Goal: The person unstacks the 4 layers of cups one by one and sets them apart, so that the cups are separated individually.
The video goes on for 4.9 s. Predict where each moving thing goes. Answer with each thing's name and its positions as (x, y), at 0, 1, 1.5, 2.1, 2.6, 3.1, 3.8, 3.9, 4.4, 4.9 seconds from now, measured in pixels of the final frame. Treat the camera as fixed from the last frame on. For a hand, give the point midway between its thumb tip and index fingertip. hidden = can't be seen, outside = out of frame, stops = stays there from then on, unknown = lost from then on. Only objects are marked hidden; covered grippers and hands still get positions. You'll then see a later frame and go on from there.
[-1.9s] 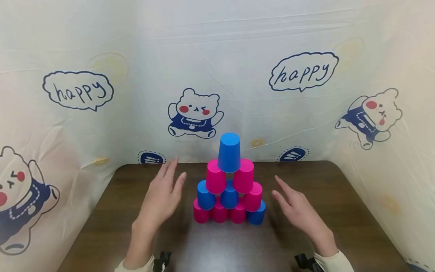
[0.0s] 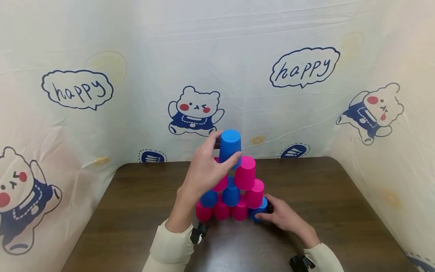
blue plastic cup: (230, 149) (185, 141) (166, 156) (150, 173) (145, 180) stops
left hand: (226, 144) (180, 136) (157, 154) (140, 170) (135, 176) (135, 178) (136, 166) (137, 163) (157, 163) (178, 166)

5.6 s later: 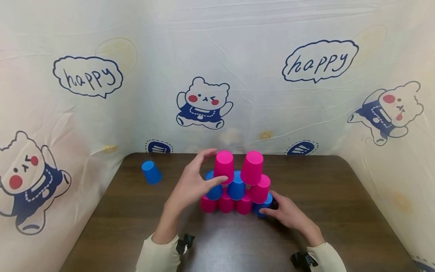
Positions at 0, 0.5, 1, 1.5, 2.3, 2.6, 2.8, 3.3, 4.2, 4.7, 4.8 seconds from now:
pink plastic cup: (224, 167) (224, 167) (224, 167) (209, 162) (165, 161) (163, 163) (163, 166) (165, 168) (170, 169) stops
left hand: (215, 165) (222, 163) (221, 163) (202, 156) (158, 155) (156, 159) (156, 161) (157, 164) (162, 165) stops

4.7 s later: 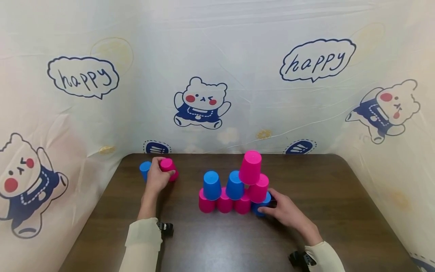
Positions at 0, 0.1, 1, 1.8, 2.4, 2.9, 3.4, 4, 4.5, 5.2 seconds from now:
left hand: (161, 166) (162, 166) (160, 156) (167, 152) (181, 152) (190, 152) (203, 156) (229, 162) (244, 163) (248, 163)

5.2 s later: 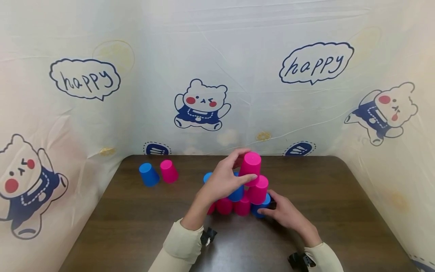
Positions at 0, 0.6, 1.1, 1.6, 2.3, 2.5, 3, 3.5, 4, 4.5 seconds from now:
pink plastic cup: (250, 168) (248, 167) (227, 162) (193, 158) (167, 171) (163, 175) (152, 181) (143, 186) (137, 189) (135, 189)
left hand: (247, 164) (245, 163) (221, 157) (184, 153) (158, 167) (153, 171) (141, 177) (133, 181) (125, 184) (125, 186)

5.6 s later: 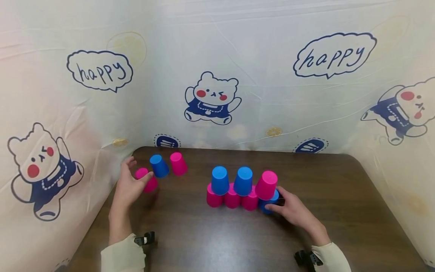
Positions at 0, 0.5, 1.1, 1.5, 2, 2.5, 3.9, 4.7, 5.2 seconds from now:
blue plastic cup: (220, 181) (220, 181) (220, 181) (220, 181) (220, 181) (220, 181) (204, 173) (170, 174) (164, 179)
left hand: (135, 165) (153, 163) (177, 167) (199, 171) (216, 174) (219, 176) (201, 166) (165, 167) (159, 172)

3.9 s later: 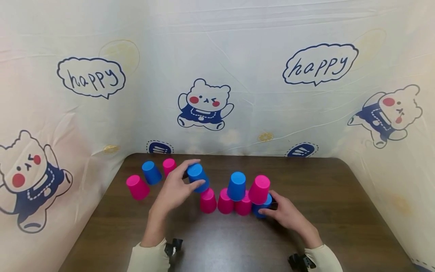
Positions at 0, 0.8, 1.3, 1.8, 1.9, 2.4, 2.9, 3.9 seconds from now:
blue plastic cup: (198, 178) (163, 180) (157, 185) stops
left hand: (194, 172) (158, 173) (152, 178) (149, 179) (150, 179) (150, 181) (150, 181) (154, 166)

